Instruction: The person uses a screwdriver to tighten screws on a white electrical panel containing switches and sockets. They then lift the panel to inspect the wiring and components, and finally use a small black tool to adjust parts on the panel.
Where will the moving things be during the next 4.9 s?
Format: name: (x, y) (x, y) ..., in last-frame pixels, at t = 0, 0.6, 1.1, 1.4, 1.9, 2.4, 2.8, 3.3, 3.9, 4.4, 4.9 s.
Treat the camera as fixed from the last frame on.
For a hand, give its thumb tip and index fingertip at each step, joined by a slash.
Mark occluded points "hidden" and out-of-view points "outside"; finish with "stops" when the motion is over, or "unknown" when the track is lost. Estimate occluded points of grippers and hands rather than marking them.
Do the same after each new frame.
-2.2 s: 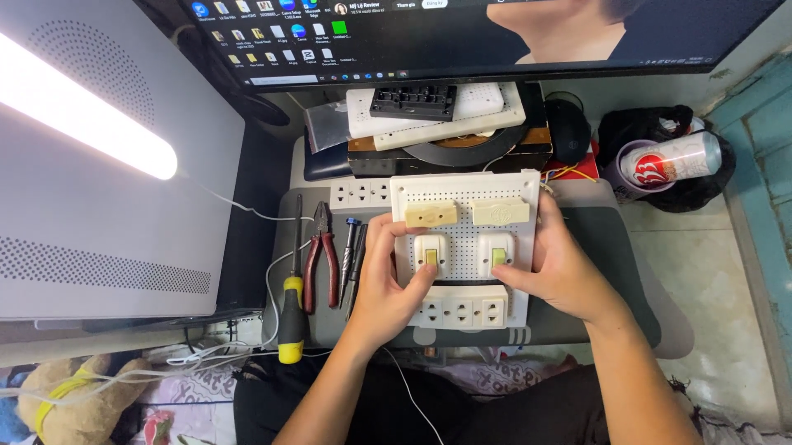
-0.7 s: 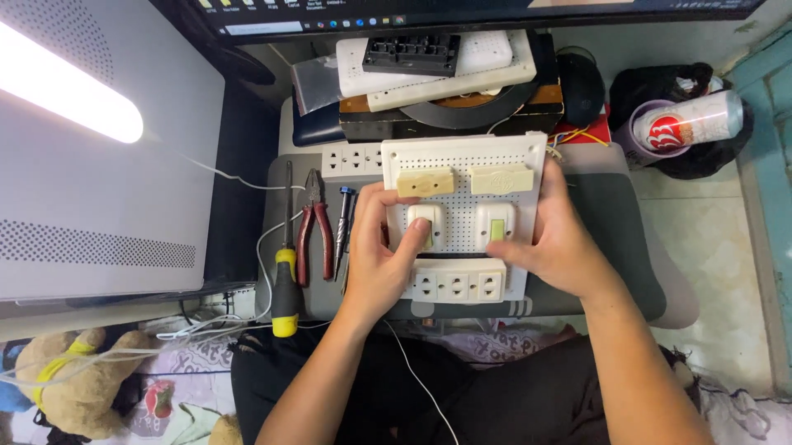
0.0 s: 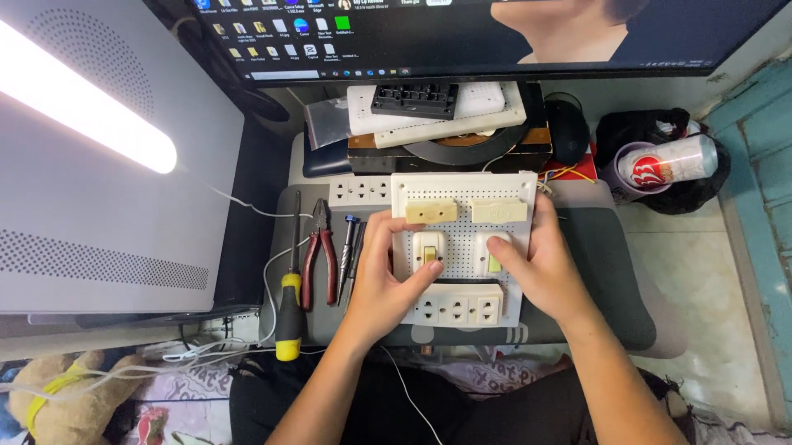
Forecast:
white electrical panel with switches and sockets: (462, 248) (460, 248) (460, 249) (461, 247) (461, 248) (459, 254) (458, 256) (455, 263) (457, 260) (459, 264) (491, 279)
beige fuse cover with two holes: (431, 211) (429, 211) (428, 213) (429, 213) (432, 213) (430, 225) (425, 230) (424, 230) (426, 232) (428, 231) (453, 248)
left hand: (440, 261)/(419, 228) (437, 263)/(418, 229) (427, 249)/(420, 229) (439, 260)/(422, 229) (441, 265)/(422, 230) (397, 238)/(402, 209) (400, 240)/(399, 212) (398, 237)/(401, 214) (405, 239)/(402, 222) (408, 237)/(408, 218) (437, 271)/(441, 248)
right hand: (489, 249)/(514, 190) (483, 279)/(515, 192) (489, 254)/(515, 189) (482, 281)/(518, 187) (498, 245)/(523, 178) (490, 239)/(499, 205) (491, 240)/(498, 213) (494, 239)/(491, 215) (495, 238)/(491, 215) (498, 236)/(491, 214) (496, 279)/(502, 199)

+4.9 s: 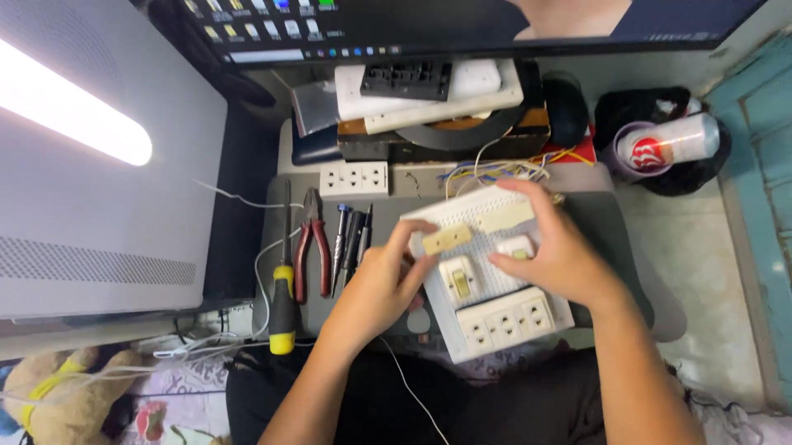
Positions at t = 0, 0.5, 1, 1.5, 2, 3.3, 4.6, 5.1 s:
white electrical panel with switches and sockets: (486, 269) (499, 293) (500, 300) (494, 292) (495, 281) stops
beige fuse cover with two holes: (447, 239) (441, 285) (440, 300) (437, 287) (435, 282) stops
left hand: (431, 262)/(434, 239) (431, 312)/(423, 272) (441, 336)/(443, 290) (440, 315)/(437, 271) (432, 313)/(439, 266) (443, 309)/(435, 272) (434, 306)/(435, 263) (444, 310)/(432, 276)
right hand: (491, 269)/(497, 186) (493, 278)/(468, 196) (483, 280)/(445, 220) (482, 275)/(485, 241) (474, 260)/(471, 242) (472, 263)/(475, 227) (474, 259)/(471, 218) (467, 263)/(470, 223)

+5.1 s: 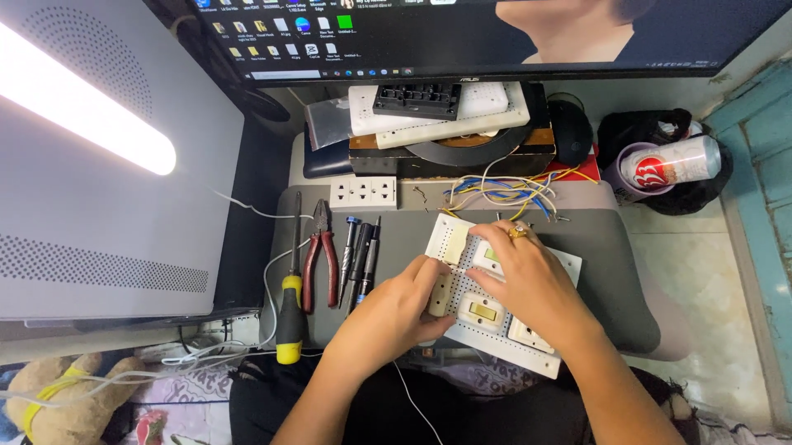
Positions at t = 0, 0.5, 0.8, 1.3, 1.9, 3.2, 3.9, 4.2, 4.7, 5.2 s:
beige fuse cover with two holes: (441, 293) (440, 293) (439, 291) (416, 265) (406, 232) (367, 181) stops
black precision screwdriver: (360, 253) (360, 253) (360, 253) (360, 253) (360, 253) (360, 253) (360, 253) (360, 253) (357, 250) (377, 269)
left hand: (450, 322)/(439, 288) (448, 321)/(435, 294) (451, 320)/(438, 288) (419, 282)/(425, 246) (404, 239)/(390, 248) (289, 243)/(294, 242) (317, 259)/(312, 252) (344, 252)/(339, 249) (368, 249)/(348, 252) (391, 275)/(340, 246)
right hand: (472, 276)/(476, 236) (454, 307)/(438, 255) (458, 314)/(435, 256) (455, 318)/(441, 246) (453, 318)/(441, 250) (451, 320)/(439, 256) (451, 320)/(437, 262) (452, 320)/(438, 262) (451, 318)/(438, 263) (450, 322)/(437, 275)

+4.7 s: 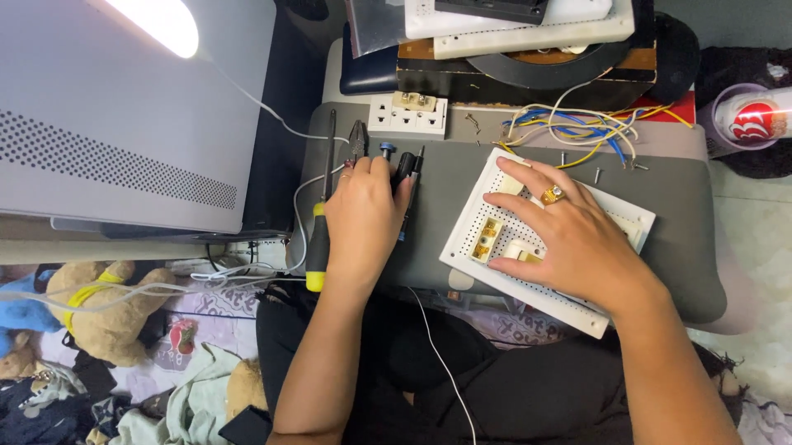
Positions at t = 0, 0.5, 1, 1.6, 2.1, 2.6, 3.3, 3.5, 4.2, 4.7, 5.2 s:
black precision screwdriver: (401, 180) hidden (510, 206) (518, 218) (592, 221) (582, 224) (585, 242) (590, 231) (586, 228) (581, 231) (562, 233)
left hand: (407, 183)/(385, 184) (443, 211)/(391, 170) (479, 218)/(474, 193) (505, 231)/(504, 205) (509, 227)/(516, 212) (518, 222)/(524, 212) (535, 239)/(529, 220) (523, 222)/(533, 215) (521, 219)/(539, 216) (523, 224)/(532, 216) (517, 228)/(521, 210)
right hand: (495, 265)/(487, 204) (493, 270)/(485, 218) (493, 268)/(495, 223) (495, 264)/(491, 220) (495, 262)/(492, 214) (494, 274)/(495, 217) (498, 269)/(490, 216) (496, 272)/(494, 220) stops

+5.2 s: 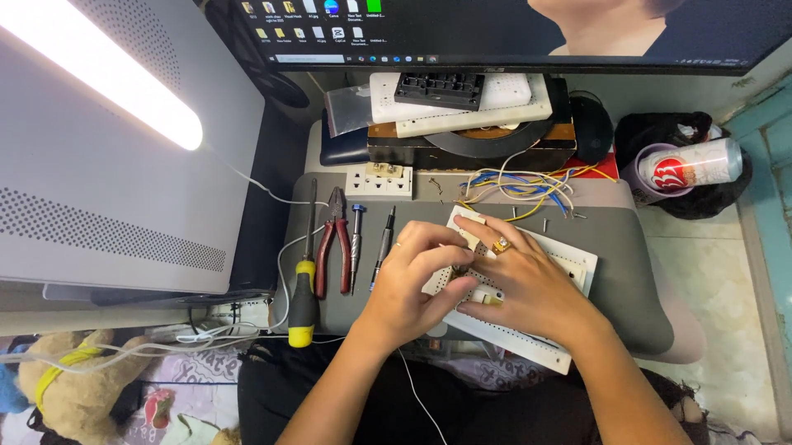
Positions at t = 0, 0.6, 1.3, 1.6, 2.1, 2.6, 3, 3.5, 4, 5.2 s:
black precision screwdriver: (462, 266) (463, 265) (465, 250) (462, 247) (456, 250) (462, 254) (461, 255) (456, 255) (467, 262) (474, 271)
left hand: (470, 271)/(470, 255) (476, 269)/(478, 254) (459, 263)/(465, 250) (458, 262)/(459, 248) (465, 273)/(457, 247) (458, 269)/(466, 252) (457, 269)/(467, 254) (460, 270)/(460, 241) (453, 273)/(476, 255) (472, 275)/(479, 271)
right hand: (459, 315)/(459, 268) (457, 313)/(457, 265) (460, 308)/(452, 250) (461, 307)/(458, 265) (459, 306)/(457, 266) (462, 306)/(460, 271) (463, 307)/(470, 284) (464, 306)/(470, 278) (462, 307)/(453, 263) (465, 316)/(459, 269)

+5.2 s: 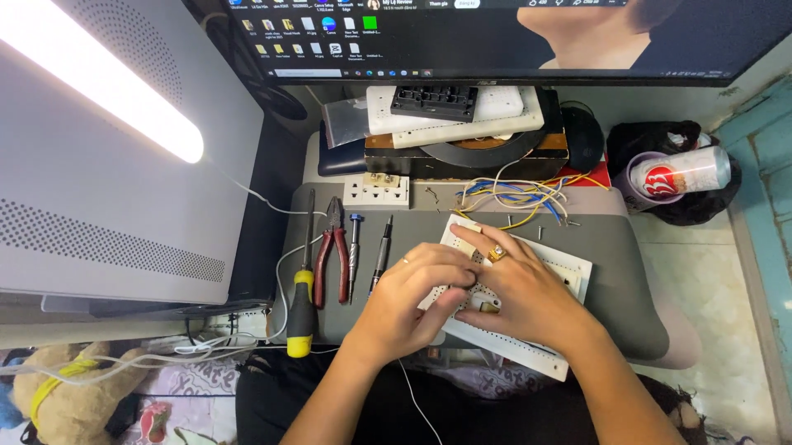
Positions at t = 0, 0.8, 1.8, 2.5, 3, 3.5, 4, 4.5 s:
black precision screwdriver: (469, 279) (450, 288) (452, 289) (459, 279) (455, 276) (439, 275) (412, 265) (406, 264)
left hand: (468, 283)/(474, 279) (466, 293)/(465, 286) (466, 292)/(465, 288) (449, 289)/(461, 279) (457, 286)/(455, 267) (455, 292)/(439, 270) (429, 280)/(399, 255) (417, 273)/(393, 252)
right hand: (462, 323)/(456, 277) (465, 323)/(451, 275) (460, 323)/(449, 274) (461, 318)/(449, 259) (450, 311)/(458, 271) (448, 319)/(450, 273) (445, 318)/(462, 278) (447, 316)/(461, 276)

